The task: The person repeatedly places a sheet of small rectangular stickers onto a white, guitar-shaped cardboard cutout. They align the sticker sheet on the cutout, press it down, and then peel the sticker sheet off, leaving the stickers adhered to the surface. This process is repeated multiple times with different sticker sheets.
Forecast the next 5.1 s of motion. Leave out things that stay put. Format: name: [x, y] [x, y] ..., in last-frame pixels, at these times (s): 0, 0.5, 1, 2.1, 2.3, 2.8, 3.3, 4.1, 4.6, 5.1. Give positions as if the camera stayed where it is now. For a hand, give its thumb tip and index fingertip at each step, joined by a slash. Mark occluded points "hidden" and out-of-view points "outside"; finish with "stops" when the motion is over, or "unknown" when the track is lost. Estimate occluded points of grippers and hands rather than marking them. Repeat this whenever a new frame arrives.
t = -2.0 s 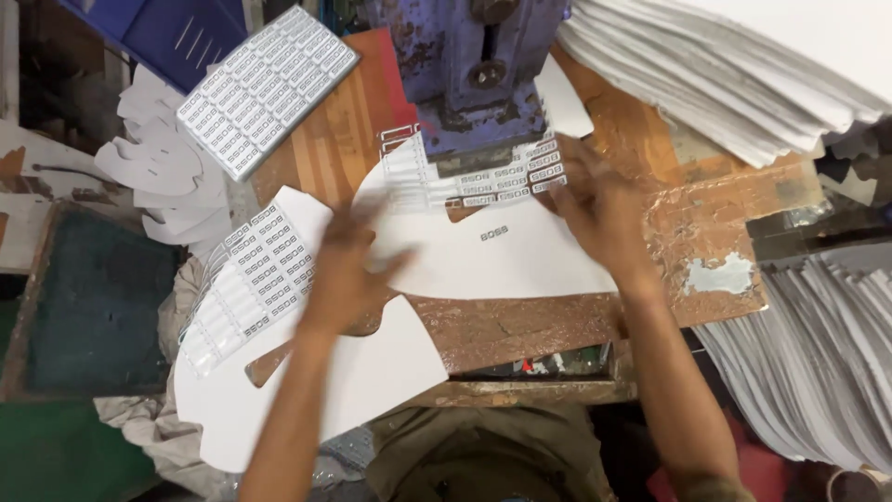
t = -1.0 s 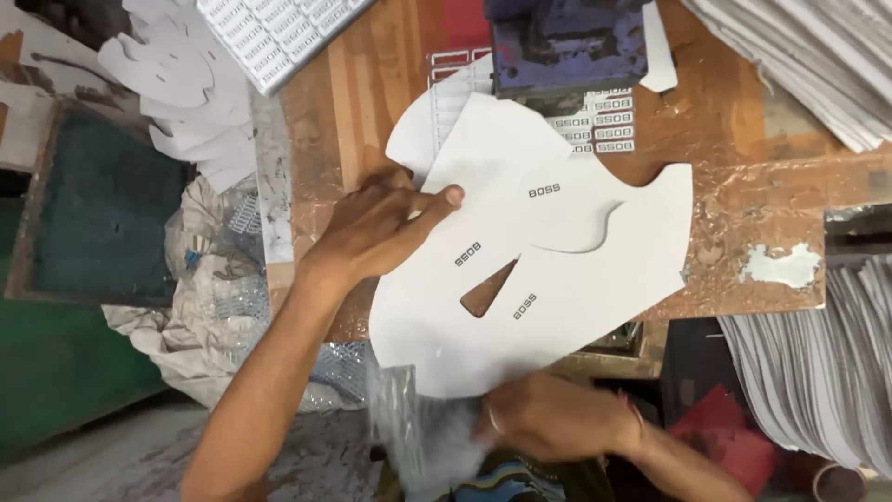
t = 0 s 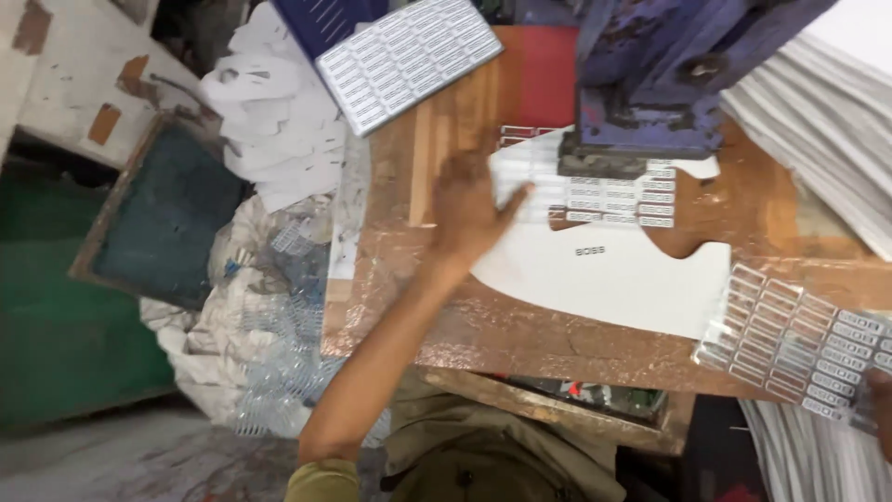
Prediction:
white guitar-shaped cutout: [585, 244] [385, 299] [396, 336] [375, 312] [375, 312] [375, 312] [375, 312] [375, 312] [369, 315] [527, 307]
white guitar-shaped cutout: hidden outside [594, 282] [609, 234] [591, 240] [588, 237] [596, 238] [601, 240] [590, 236] [659, 266]
clear BOSS sticker sheet: [801, 342] [817, 357] [817, 357] [820, 363] outside [569, 220] [575, 215] [601, 215] [619, 212] [619, 212]
clear BOSS sticker sheet: [585, 184] [350, 262] [346, 274] [333, 275] [333, 275] [333, 275] [333, 275] [333, 275] [339, 281] [509, 293]
left hand: [532, 183]/[489, 124] [307, 277]/[253, 225] [472, 219]/[476, 180] [547, 235]/[532, 179] [539, 245]/[531, 188] [544, 275]/[527, 183] [541, 260]/[529, 188] [540, 261]/[530, 185] [350, 259]/[342, 189] [515, 275]/[507, 255]
right hand: [851, 366]/[841, 373] outside [619, 405]/[602, 377] [870, 397]/outside outside [626, 231]/[636, 199] [621, 231]/[641, 193] [622, 230]/[639, 193] [658, 299]/[664, 273] [564, 274]/[567, 264]

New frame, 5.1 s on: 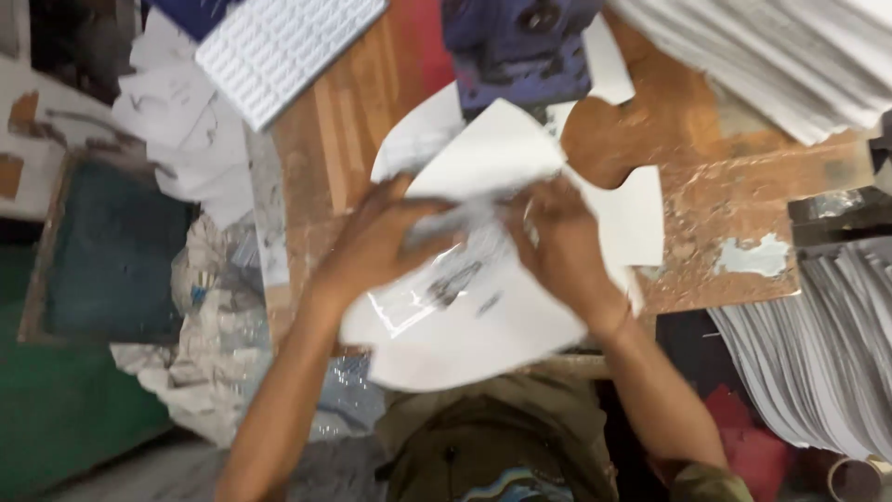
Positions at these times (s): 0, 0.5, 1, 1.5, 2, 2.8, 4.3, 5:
white guitar-shaped cutout: [474, 272] [492, 254] [195, 185] hidden hidden hidden hidden hidden
white guitar-shaped cutout: [592, 202] [592, 202] [592, 202] [508, 142] [323, 298] [318, 287] stops
white guitar-shaped cutout: hidden hidden hidden hidden outside [522, 192] [521, 199] [525, 189]
clear BOSS sticker sheet: [439, 139] [439, 139] [439, 139] [466, 123] [316, 311] [285, 320] stops
clear BOSS sticker sheet: [446, 265] [507, 357] [663, 223] [763, 267] [763, 267] [763, 267] [509, 125] [514, 120]
left hand: [452, 243]/[444, 222] [462, 209]/[459, 197] [187, 252]/[167, 240] [469, 161]/[429, 104] [317, 307]/[276, 261] [490, 157]/[443, 77] [499, 207]/[484, 157] [494, 197]/[480, 148]
right hand: [507, 230]/[508, 219] [601, 332]/[594, 334] [733, 225]/[754, 207] unknown

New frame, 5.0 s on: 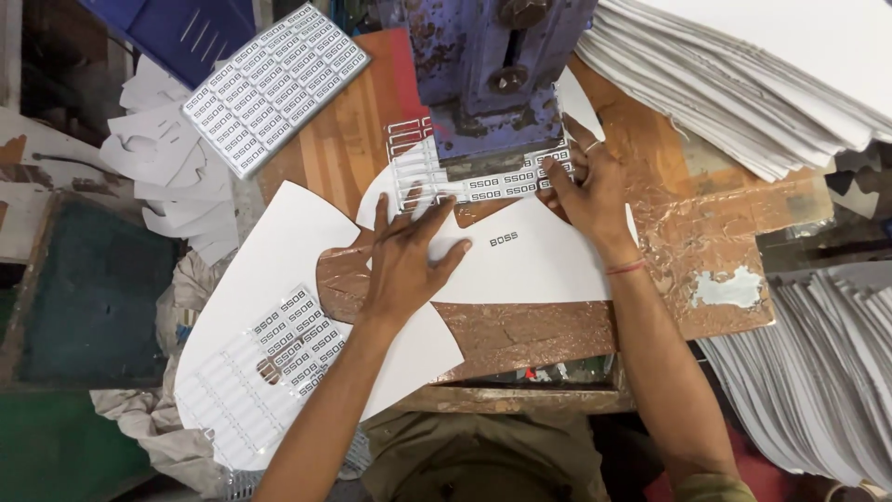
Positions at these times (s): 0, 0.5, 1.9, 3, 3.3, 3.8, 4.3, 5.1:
white guitar-shaped cutout: [300, 335] [300, 335] [449, 298] [98, 285] [83, 182] hidden hidden hidden
white guitar-shaped cutout: [495, 234] [496, 230] [544, 222] [544, 222] [498, 238] [344, 322] [303, 361] [313, 351]
white guitar-shaped cutout: hidden hidden hidden hidden hidden outside outside [493, 234]
clear BOSS sticker sheet: [265, 374] [265, 374] [424, 336] [640, 261] [686, 297] [716, 291] stops
clear BOSS sticker sheet: [481, 170] [481, 170] [476, 166] [476, 166] [476, 180] [301, 276] [248, 341] [266, 323]
left hand: [467, 242]/[450, 198] [467, 242]/[450, 197] [428, 254]/[399, 234] [99, 356]/[89, 365] [429, 223]/[405, 177] [300, 342]/[268, 297] [333, 303]/[313, 243] [461, 201]/[420, 129]
right hand: [546, 160]/[561, 113] [547, 158]/[563, 113] [473, 276]/[479, 253] [686, 270]/[721, 246] [689, 266]/[694, 274] [789, 140]/outside outside [536, 200]/[549, 142]

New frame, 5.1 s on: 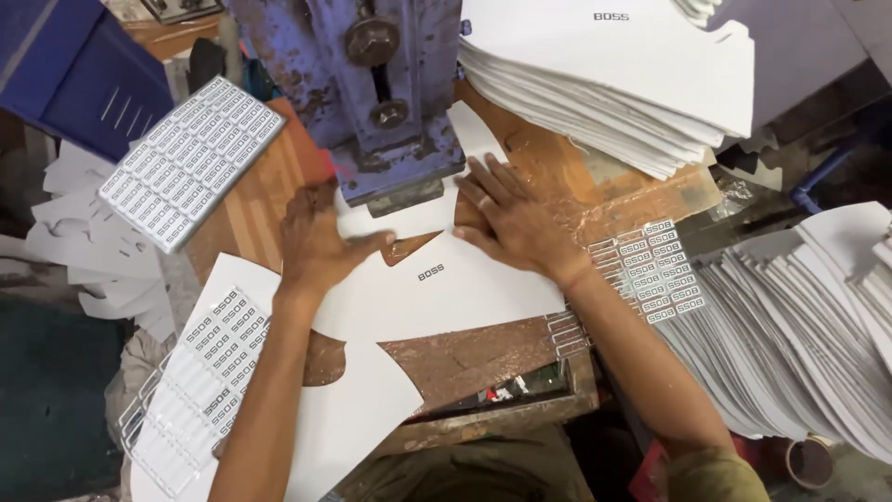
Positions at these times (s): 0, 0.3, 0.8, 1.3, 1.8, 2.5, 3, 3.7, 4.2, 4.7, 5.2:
white guitar-shaped cutout: [265, 397] [265, 397] [265, 397] [265, 397] [265, 397] [265, 397] [265, 412] [409, 334] [333, 343] outside hidden
white guitar-shaped cutout: [425, 265] [434, 267] [431, 261] [428, 262] [432, 266] [437, 267] [435, 261] [469, 234] [469, 234] [469, 234] [390, 296]
clear BOSS sticker sheet: [634, 283] [634, 283] [662, 338] [384, 249] [384, 253] [380, 257] [380, 247] [380, 247] [380, 247] [380, 247] [324, 292]
clear BOSS sticker sheet: [202, 390] [202, 390] [202, 390] [202, 390] [202, 390] [202, 390] [204, 383] [358, 351] [546, 262] [597, 266] [636, 277]
left hand: [393, 238]/[345, 177] [403, 243]/[348, 192] [411, 288]/[391, 237] [423, 315]/[376, 237] [394, 282]/[364, 239] [395, 286]/[367, 240] [221, 365]/[186, 304] [369, 286]/[365, 295] [239, 365]/[202, 333] [344, 279]/[331, 256] [351, 317]/[316, 271]
right hand: [460, 228]/[465, 174] [481, 232]/[490, 180] [717, 336]/[717, 311] [462, 243]/[465, 203] [460, 240]/[462, 197] [461, 242]/[463, 199] [510, 297]/[508, 271] [426, 329]/[418, 316] [612, 276]/[618, 276] [666, 266]/[666, 270] unknown

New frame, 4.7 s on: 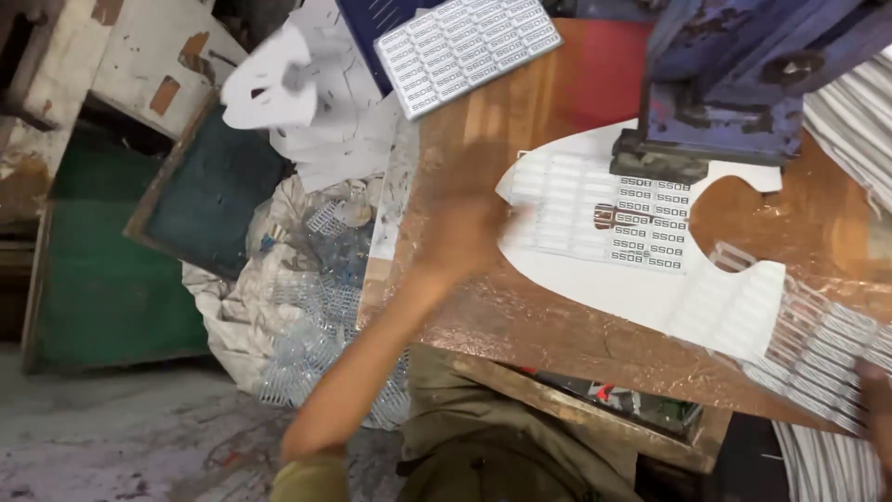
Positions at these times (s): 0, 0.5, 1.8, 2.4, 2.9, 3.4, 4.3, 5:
white guitar-shaped cutout: [634, 237] [538, 256] [423, 279] stops
white guitar-shaped cutout: hidden hidden [664, 242] [643, 247] [652, 229] [653, 238] [667, 234] [721, 252]
clear BOSS sticker sheet: [599, 212] [531, 224] [390, 286] stops
clear BOSS sticker sheet: [794, 335] [852, 370] [852, 370] [883, 412] [593, 239] [626, 171] [632, 169] [639, 157]
left hand: [527, 221]/[521, 193] [513, 258]/[501, 200] [606, 204]/[564, 132] [596, 199]/[560, 131] [590, 242]/[604, 184] [602, 247]/[588, 178] [604, 247]/[591, 181] [406, 215]/[386, 188]

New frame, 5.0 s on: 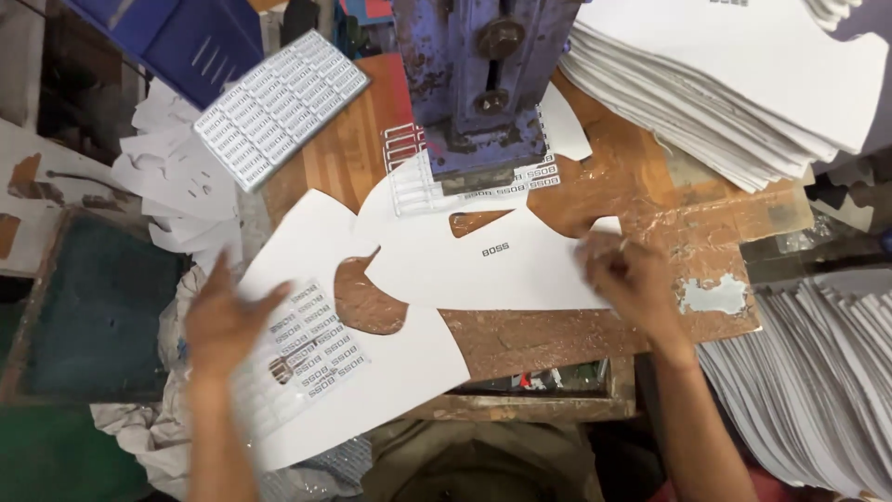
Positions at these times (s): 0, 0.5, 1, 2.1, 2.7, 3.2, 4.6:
white guitar-shaped cutout: [321, 342] [462, 317] [471, 316] hidden hidden hidden hidden
white guitar-shaped cutout: [488, 240] [488, 240] [488, 240] [436, 239] [329, 373] [337, 358] [337, 358]
white guitar-shaped cutout: hidden hidden hidden outside [521, 273] [498, 237] [500, 249]
clear BOSS sticker sheet: [290, 365] [433, 348] [493, 387] [704, 297] [704, 297] [704, 297] [460, 226]
clear BOSS sticker sheet: [471, 179] [471, 179] [471, 179] [390, 179] [277, 321] [287, 319] [287, 319]
left hand: [290, 288]/[261, 268] [439, 288]/[414, 262] [449, 277]/[422, 244] [380, 275]/[353, 232] [378, 251]/[403, 222] [472, 216]/[430, 156] [474, 264]/[447, 210]
right hand: [584, 254]/[581, 228] [479, 311]/[487, 294] [557, 389]/[548, 387] [719, 83]/[775, 4] [595, 355]/[569, 324] [534, 223]/[551, 164] [538, 227]/[534, 189]

